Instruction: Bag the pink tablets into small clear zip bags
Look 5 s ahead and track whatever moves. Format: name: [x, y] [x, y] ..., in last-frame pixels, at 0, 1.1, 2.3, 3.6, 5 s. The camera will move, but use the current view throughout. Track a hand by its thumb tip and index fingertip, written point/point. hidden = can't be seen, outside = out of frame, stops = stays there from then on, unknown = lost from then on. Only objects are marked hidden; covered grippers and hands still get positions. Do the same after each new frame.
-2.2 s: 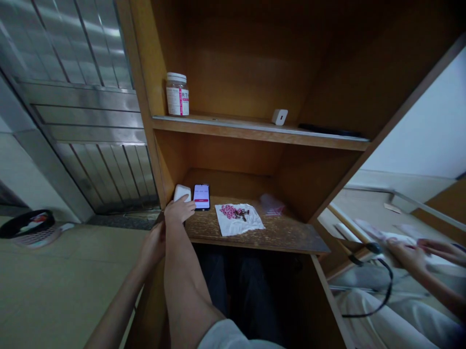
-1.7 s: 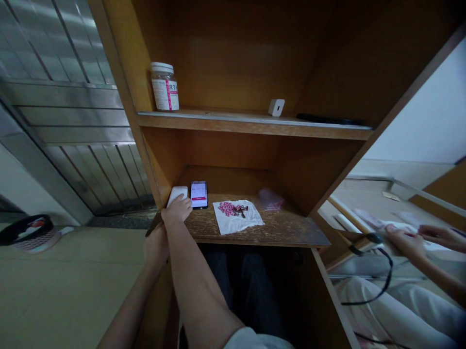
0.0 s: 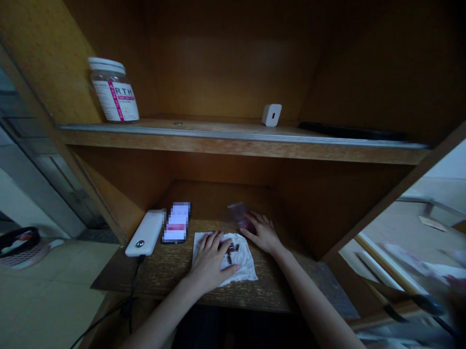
small clear zip bag: hidden hidden [222, 198] [226, 208] [204, 205]
left hand: [238, 269]/[231, 242] [221, 273]/[216, 240] [225, 203]/[226, 206] [227, 215]/[225, 221] [211, 210]/[203, 195]
right hand: [242, 229]/[245, 214] [244, 229]/[247, 222] [228, 207]/[227, 206] [235, 213]/[235, 216] [245, 212]/[243, 208]

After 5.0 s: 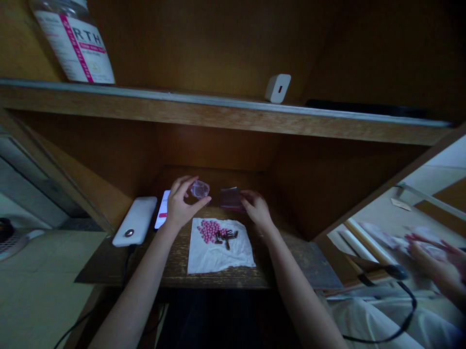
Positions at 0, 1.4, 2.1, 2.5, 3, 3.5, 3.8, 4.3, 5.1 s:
smartphone with lit screen: [162, 209] [169, 202] [159, 182] stops
small clear zip bag: [199, 190] [148, 205] [175, 203] [191, 211] [201, 217] stops
left hand: [207, 196]/[198, 179] [149, 206]/[147, 190] [186, 210]/[176, 188] [201, 221]/[194, 194] [208, 227]/[208, 204] stops
right hand: [242, 197]/[239, 193] [166, 224]/[174, 193] [175, 194]/[175, 184] [225, 229]/[223, 226] [219, 222]/[215, 223] [218, 224]/[214, 225] [217, 219]/[216, 220] [214, 209]/[212, 211] [218, 215]/[216, 216]

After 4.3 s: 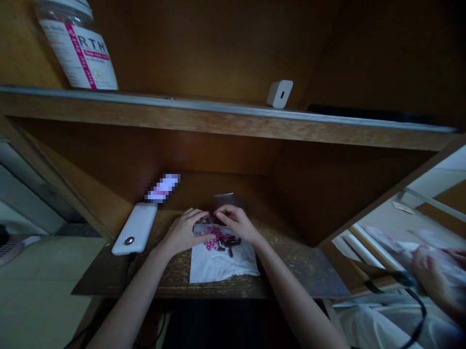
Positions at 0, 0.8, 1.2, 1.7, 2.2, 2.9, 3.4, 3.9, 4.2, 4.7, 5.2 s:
right hand: [217, 215]/[214, 218] [220, 221]/[218, 222] [211, 221]/[209, 222] [222, 230]/[217, 230] [221, 227]/[218, 227] [213, 225]/[211, 225] [219, 223]/[216, 222] [218, 228]/[212, 228] [219, 220]/[216, 219] [218, 221]/[213, 219] [219, 230]/[214, 231]

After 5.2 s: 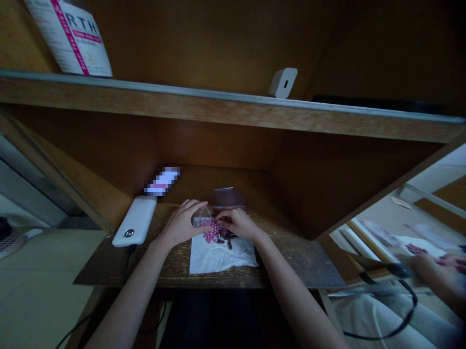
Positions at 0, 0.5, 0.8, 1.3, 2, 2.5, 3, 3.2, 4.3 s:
small clear zip bag: [203, 216] [203, 216] [204, 216] [204, 217] [204, 216] [204, 216] [204, 218] [202, 217] [220, 198]
left hand: [210, 227]/[209, 205] [211, 228]/[210, 205] [211, 228]/[210, 205] [213, 231]/[211, 208] [210, 226]/[209, 205] [210, 227]/[210, 205] [212, 229]/[210, 207] [210, 226]/[210, 205] [212, 188]/[212, 192]
right hand: [218, 223]/[213, 224] [219, 225]/[216, 226] [219, 214]/[217, 216] [211, 217]/[209, 216] [223, 240]/[218, 234] [222, 237]/[219, 235] [214, 217]/[213, 213] [208, 220]/[206, 216] [228, 190]/[226, 180]

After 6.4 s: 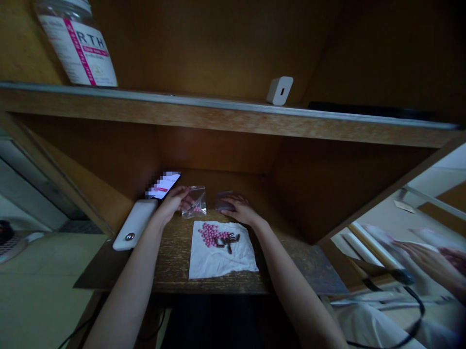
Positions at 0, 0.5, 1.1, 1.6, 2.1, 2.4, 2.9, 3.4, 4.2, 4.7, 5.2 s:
stack of clear zip bags: [225, 201] [231, 200] [235, 201] [235, 201] [237, 199] [241, 198] stops
small clear zip bag: hidden hidden [230, 189] [212, 198] [201, 193] [207, 198] [211, 198] [214, 206] [216, 204] [211, 202] [210, 203]
left hand: [192, 189]/[189, 193] [191, 199]/[192, 197] [213, 202]/[214, 193] [213, 197]/[214, 199] [201, 191]/[200, 195] [208, 195]/[205, 200] [213, 200]/[214, 204] [215, 202]/[213, 210] [215, 202]/[212, 210] [219, 215]/[215, 188] [219, 213]/[214, 190]
right hand: [222, 212]/[220, 200] [230, 205]/[226, 202] [236, 188]/[232, 190] [216, 196]/[209, 197] [225, 208]/[222, 202] [221, 200]/[218, 196] [215, 201]/[212, 202] [214, 205]/[215, 212] [219, 200]/[218, 206] [217, 201]/[217, 207] [218, 204]/[211, 205]

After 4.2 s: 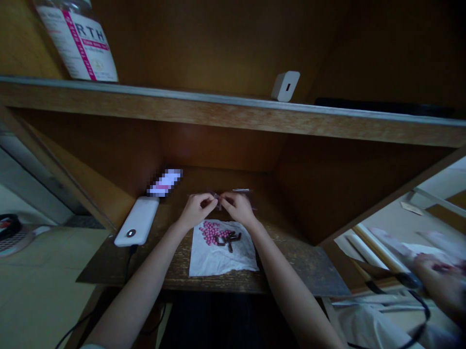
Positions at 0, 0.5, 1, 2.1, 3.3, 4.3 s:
small clear zip bag: [218, 202] [213, 200] [212, 201] [216, 194] [210, 201] [203, 191]
left hand: [217, 200]/[214, 207] [221, 213]/[217, 186] [221, 211]/[216, 187] [213, 201]/[211, 208] [213, 213]/[218, 192] [212, 200]/[207, 180]
right hand: [221, 197]/[220, 203] [219, 198]/[219, 205] [219, 201]/[213, 202] [223, 201]/[216, 192] [221, 227]/[216, 227] [231, 211]/[227, 203]

